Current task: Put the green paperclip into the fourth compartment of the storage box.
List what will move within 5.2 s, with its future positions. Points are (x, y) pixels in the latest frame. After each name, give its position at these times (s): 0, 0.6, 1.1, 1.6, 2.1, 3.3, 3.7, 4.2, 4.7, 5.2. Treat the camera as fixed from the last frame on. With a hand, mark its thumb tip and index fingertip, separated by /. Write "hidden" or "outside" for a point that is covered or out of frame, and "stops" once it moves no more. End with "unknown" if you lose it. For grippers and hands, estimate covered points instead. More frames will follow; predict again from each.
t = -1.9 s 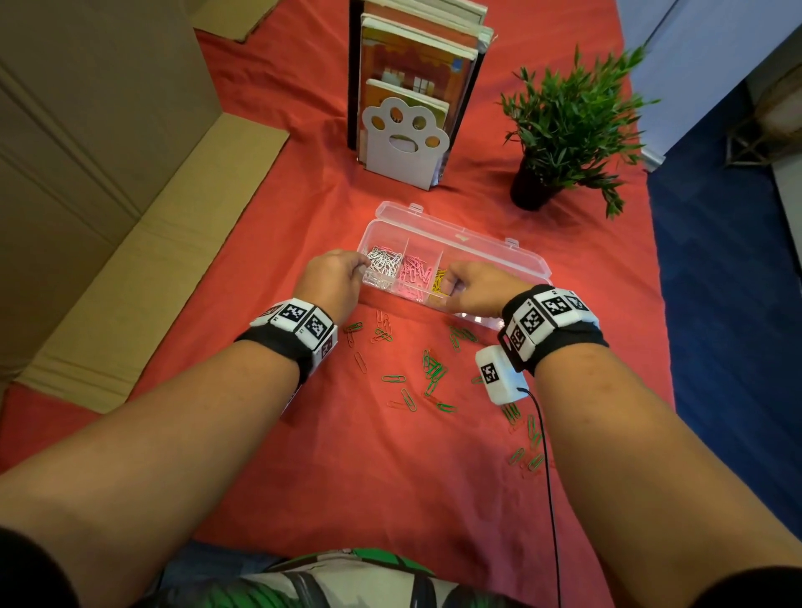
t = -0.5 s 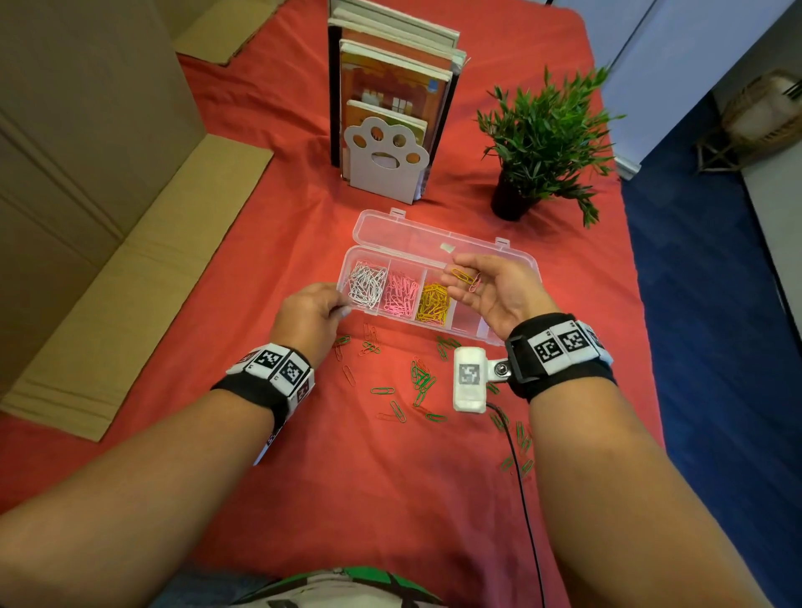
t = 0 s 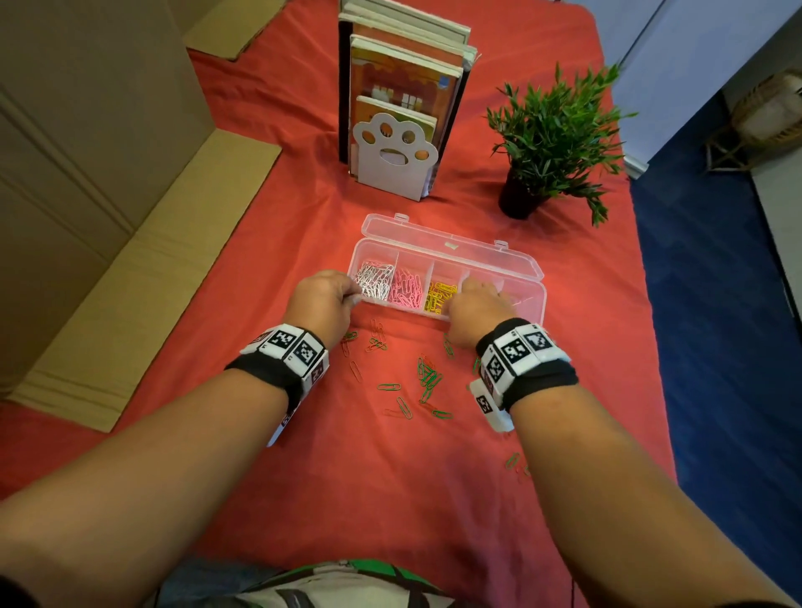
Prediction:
left hand: (358, 296)/(358, 293) (358, 290)/(360, 286) (359, 294)/(359, 290) (363, 285)/(364, 283) (354, 285)/(361, 280) (361, 337)/(370, 329) (413, 405)/(425, 402) (444, 416)/(451, 415) (430, 381)/(451, 380) (443, 368)/(442, 370)
right hand: (458, 326)/(449, 318) (450, 315)/(450, 313) (438, 267)/(423, 271) (468, 290)/(444, 271) (453, 276)/(443, 270) (504, 371)/(494, 370) (559, 448)/(562, 464) (508, 452)/(506, 437) (530, 409)/(521, 399) (506, 412)/(514, 413)

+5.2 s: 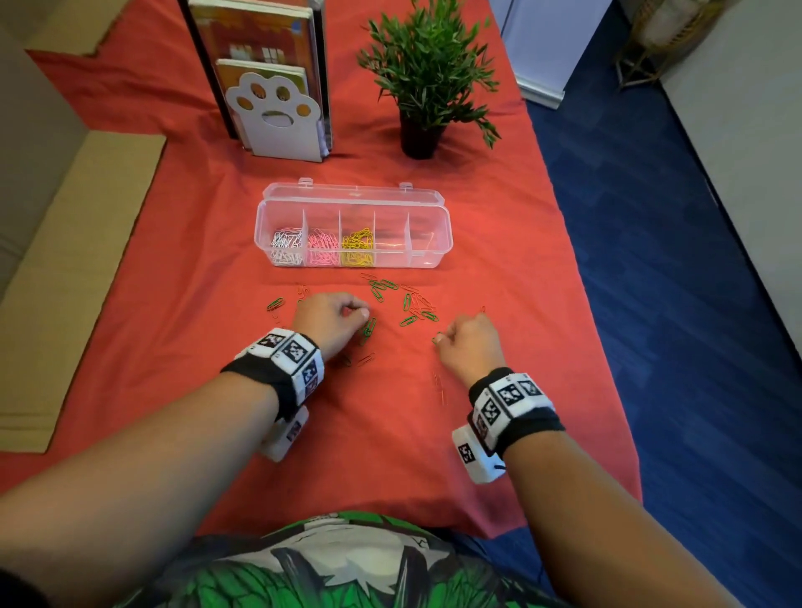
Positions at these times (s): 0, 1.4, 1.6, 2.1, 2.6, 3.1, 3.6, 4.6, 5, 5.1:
bunch of green paperclips: hidden (325, 321) (326, 323) (327, 328) (328, 333) (328, 327) (327, 320) (306, 330) (297, 334) hidden
bunch of green paperclips: hidden hidden hidden (457, 325) (445, 320) (432, 316) hidden hidden hidden hidden
left hand: (367, 308)/(368, 312) (321, 299)/(335, 301) (333, 306)/(344, 312) (357, 341)/(354, 341) (327, 296)/(334, 309) (352, 328)/(350, 323) (330, 304)/(337, 304) (336, 320)/(339, 318) (300, 314)/(308, 316) (314, 314)/(319, 321)
right hand: (439, 337)/(448, 337) (407, 336)/(399, 320) (408, 345)/(400, 331) (447, 312)/(442, 306) (421, 321)/(424, 308) (428, 302)/(421, 299) (408, 299)/(415, 282) (394, 316)/(391, 319) (381, 321)/(377, 309) (379, 323)/(376, 310)

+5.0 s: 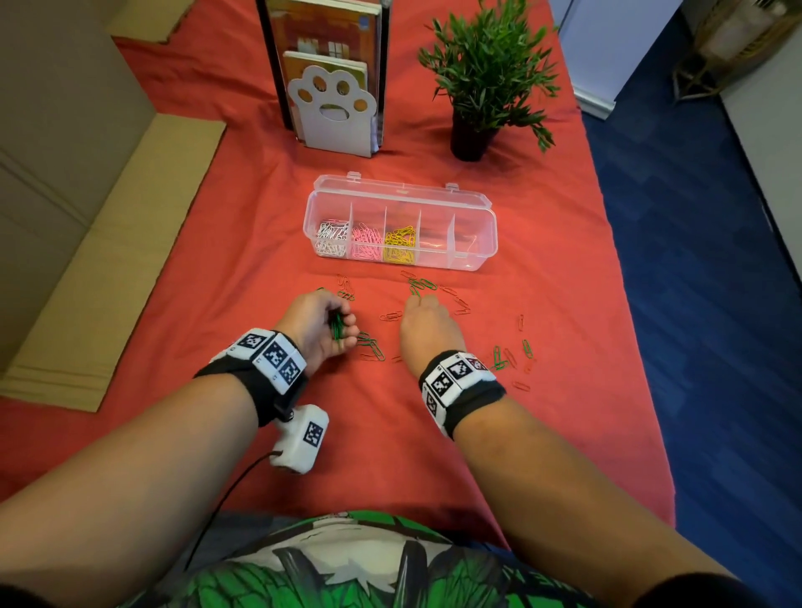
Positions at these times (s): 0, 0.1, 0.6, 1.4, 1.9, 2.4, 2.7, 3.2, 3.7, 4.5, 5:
bunch of green paperclips: (336, 325) hidden hidden hidden hidden (345, 326) (368, 310) (423, 224) (434, 235) hidden hidden
bunch of green paperclips: hidden hidden hidden hidden hidden hidden (449, 300) (489, 296) (464, 200) (418, 238) (418, 238)
left hand: (341, 305)/(350, 308) (355, 307)/(360, 314) (360, 328)/(354, 330) (354, 310)/(364, 317) (373, 341)/(375, 340) (354, 311)/(368, 298) (370, 290)/(394, 290) (428, 196)/(440, 207) (315, 211)/(304, 186) (312, 241)/(321, 222) (314, 232)/(319, 218)
right hand: (419, 319)/(415, 308) (416, 321)/(414, 308) (402, 322)/(399, 320) (428, 300)/(427, 293) (451, 304)/(450, 305) (427, 298)/(425, 290) (450, 285)/(439, 283) (489, 284)/(476, 271) (460, 219)/(439, 201) (314, 234)/(329, 244) (318, 227)/(333, 241)

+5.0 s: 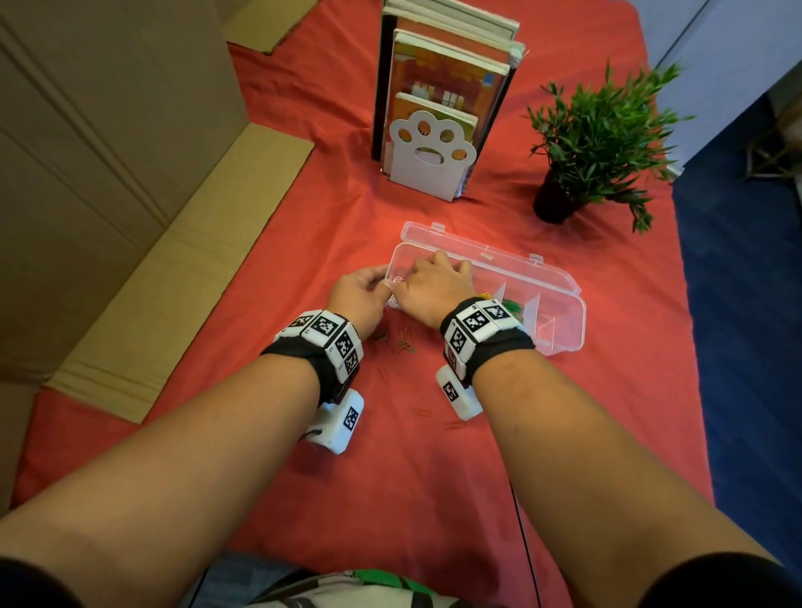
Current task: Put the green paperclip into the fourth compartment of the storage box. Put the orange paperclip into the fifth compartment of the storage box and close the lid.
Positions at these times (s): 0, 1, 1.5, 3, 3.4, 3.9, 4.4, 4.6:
clear plastic storage box: (486, 290) (488, 289) (489, 291) (489, 293) (484, 293) (460, 291) (475, 287) (475, 287)
left hand: (392, 279)/(398, 264) (391, 279)/(395, 266) (392, 278)/(400, 268) (392, 278)/(397, 269) (391, 278)/(396, 269) (379, 277)/(395, 278) (378, 273)/(385, 261) (384, 279)/(375, 265)
right hand: (398, 276)/(406, 289) (411, 270)/(408, 265) (410, 281)/(409, 267) (413, 289)/(413, 276) (472, 260)/(463, 257) (515, 281)/(495, 271) (597, 378)/(578, 360) (605, 414)/(588, 402)

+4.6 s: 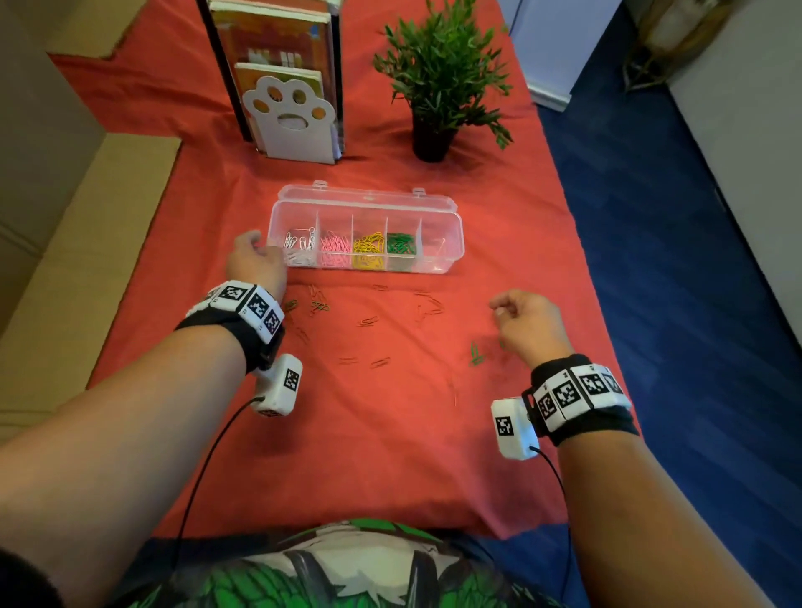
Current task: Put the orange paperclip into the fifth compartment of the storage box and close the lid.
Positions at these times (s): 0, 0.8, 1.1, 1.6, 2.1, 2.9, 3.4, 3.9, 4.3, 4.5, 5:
small bunch of green paperclips: (476, 355) (479, 347) (480, 344) hidden hidden hidden hidden hidden (425, 302) (424, 294) hidden
green paperclip: (318, 306) (318, 306) (318, 306) (318, 306) hidden hidden hidden hidden (332, 291) (332, 275) hidden
left hand: (273, 244)/(265, 235) (341, 326)/(346, 314) (286, 306)/(293, 295) (280, 289)/(296, 285) (323, 304)/(321, 286) (310, 316)/(314, 308) (333, 324)/(323, 324) (311, 303)/(323, 301) (297, 260)/(334, 280) (314, 251)/(336, 261) (383, 202)/(399, 218)
right hand: (502, 310)/(488, 305) (485, 352)/(481, 336) (482, 338)/(473, 331) (508, 333)/(520, 333) (473, 328)/(464, 321) (442, 349)/(446, 346) (511, 328)/(500, 330) (468, 336)/(461, 341) (440, 287)/(419, 283) (424, 287)/(415, 272) (446, 238)/(430, 220)

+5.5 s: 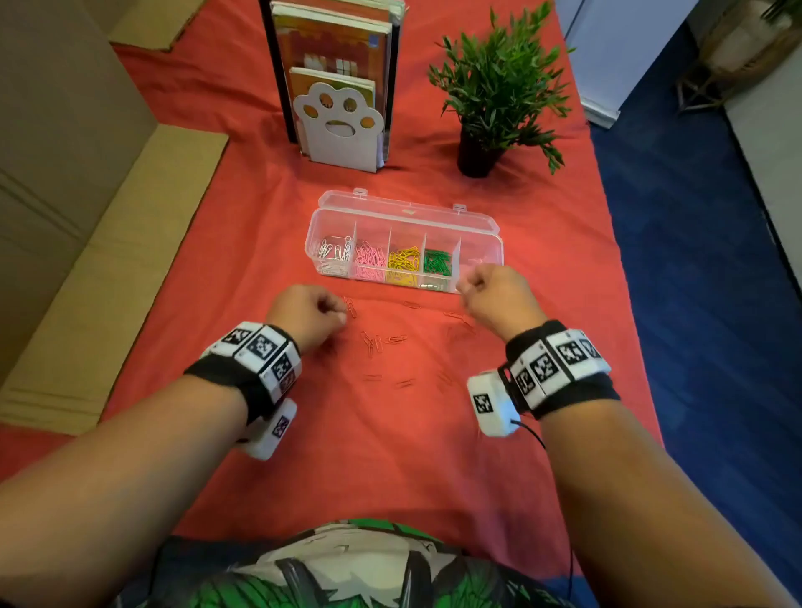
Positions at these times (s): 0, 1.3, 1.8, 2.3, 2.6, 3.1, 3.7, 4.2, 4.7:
left hand: (342, 316)/(346, 313) (368, 327)/(374, 338) (373, 340)/(366, 337) (349, 317)/(358, 318) (339, 295)/(340, 296) (349, 309)/(352, 307) (381, 322)/(379, 333) (375, 333)/(375, 342) (401, 339)/(397, 330)
right hand: (466, 286)/(459, 293) (494, 367)/(480, 363) (445, 335)/(458, 316) (464, 325)/(450, 327) (430, 320)/(446, 301) (459, 330)/(456, 322) (436, 348)/(432, 346) (466, 355)/(461, 362) (449, 380)/(447, 366)

